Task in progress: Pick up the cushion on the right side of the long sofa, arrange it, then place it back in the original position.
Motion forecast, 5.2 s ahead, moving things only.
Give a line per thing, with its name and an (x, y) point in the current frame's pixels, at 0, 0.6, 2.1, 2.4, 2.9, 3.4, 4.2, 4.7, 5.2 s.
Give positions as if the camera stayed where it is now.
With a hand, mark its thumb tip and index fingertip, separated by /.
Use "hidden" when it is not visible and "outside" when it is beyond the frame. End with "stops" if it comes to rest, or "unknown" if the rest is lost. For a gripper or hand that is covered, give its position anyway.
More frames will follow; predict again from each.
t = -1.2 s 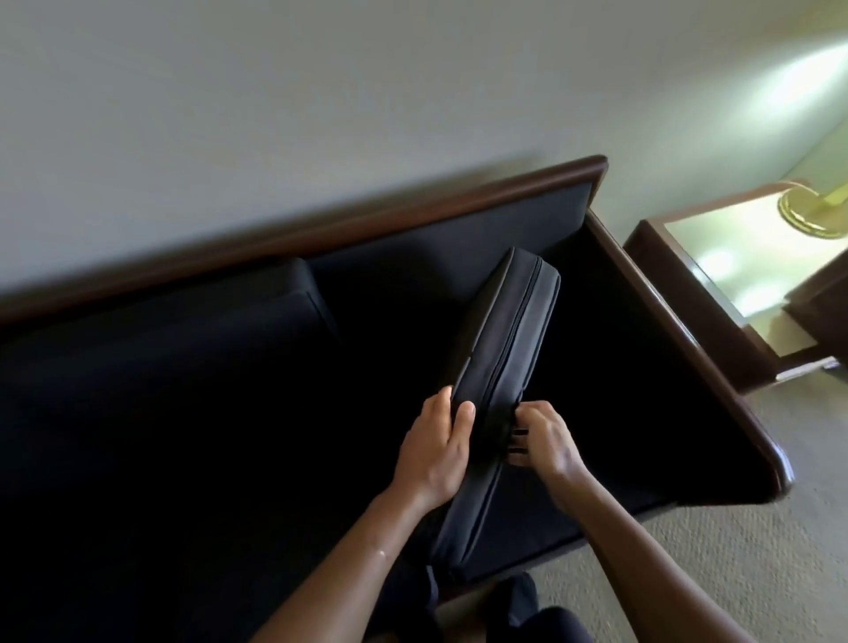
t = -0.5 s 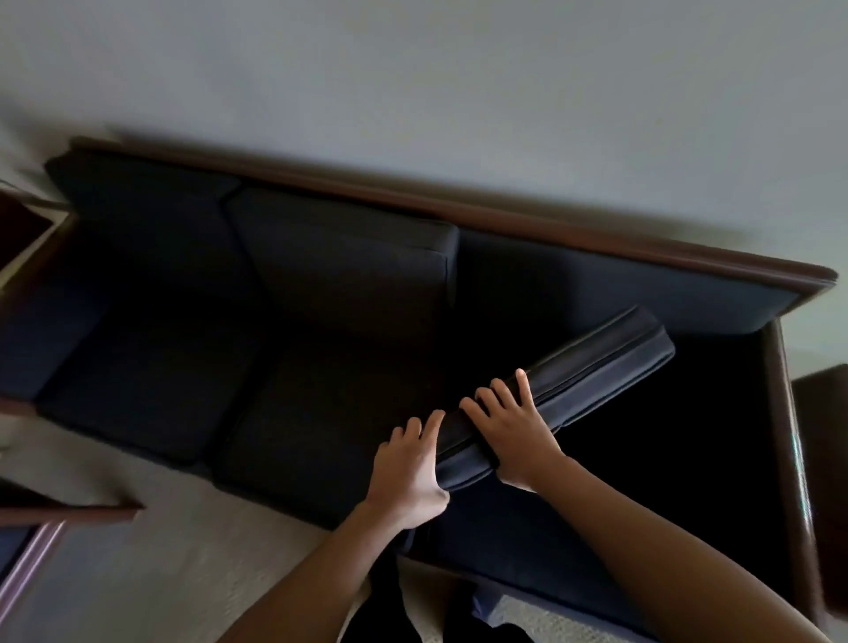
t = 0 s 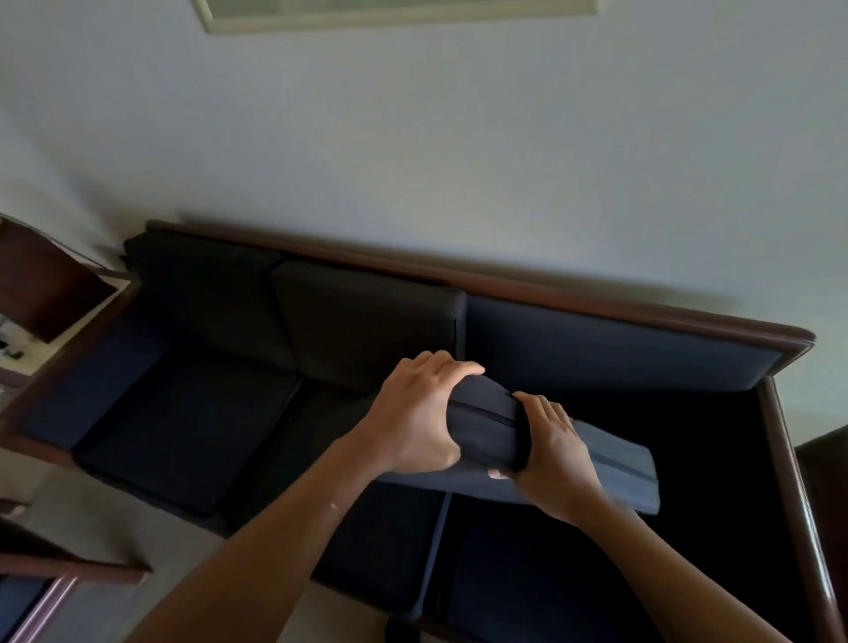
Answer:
dark sofa back cushion: (510, 448) (491, 454) (409, 452) (455, 478) (468, 470) (470, 468) (592, 400) (593, 412) (591, 408)
left hand: (451, 443)/(475, 367) (455, 470)/(460, 378) (496, 474)/(497, 406) (419, 451)/(420, 415) (363, 386)/(343, 365) (369, 369)/(361, 361) (534, 306)/(517, 302) (548, 315)/(523, 311) (542, 317)/(529, 311)
right hand: (489, 475)/(511, 398) (518, 465)/(537, 373) (510, 435)/(528, 411) (553, 461)/(579, 456) (557, 436)/(576, 433) (602, 440)/(603, 434) (812, 357)/(805, 347) (776, 355)/(777, 353) (748, 358)/(761, 353)

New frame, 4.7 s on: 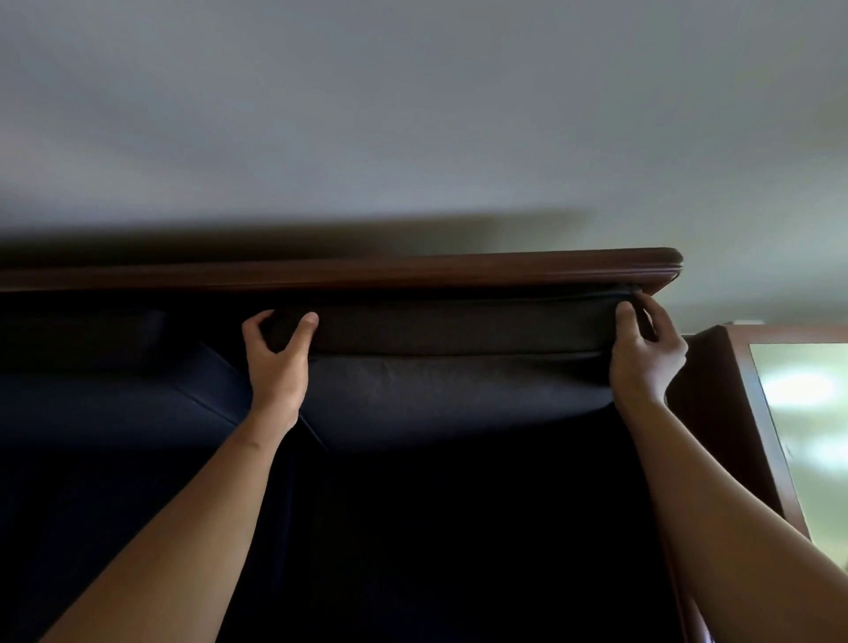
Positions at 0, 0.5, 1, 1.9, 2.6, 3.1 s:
dark sofa back cushion: (457, 365) (454, 361) (522, 353) stops
dark sofa back cushion: (113, 378) (113, 378) (113, 378) (123, 373) (150, 372) (157, 370)
left hand: (309, 313)/(279, 309) (293, 326)/(283, 310) (99, 465)/(92, 414) outside outside outside
right hand: (633, 305)/(635, 294) (596, 323)/(614, 302) (231, 396)/(258, 342) (56, 405)/(93, 307) (106, 401)/(131, 314) (117, 398)/(131, 308)

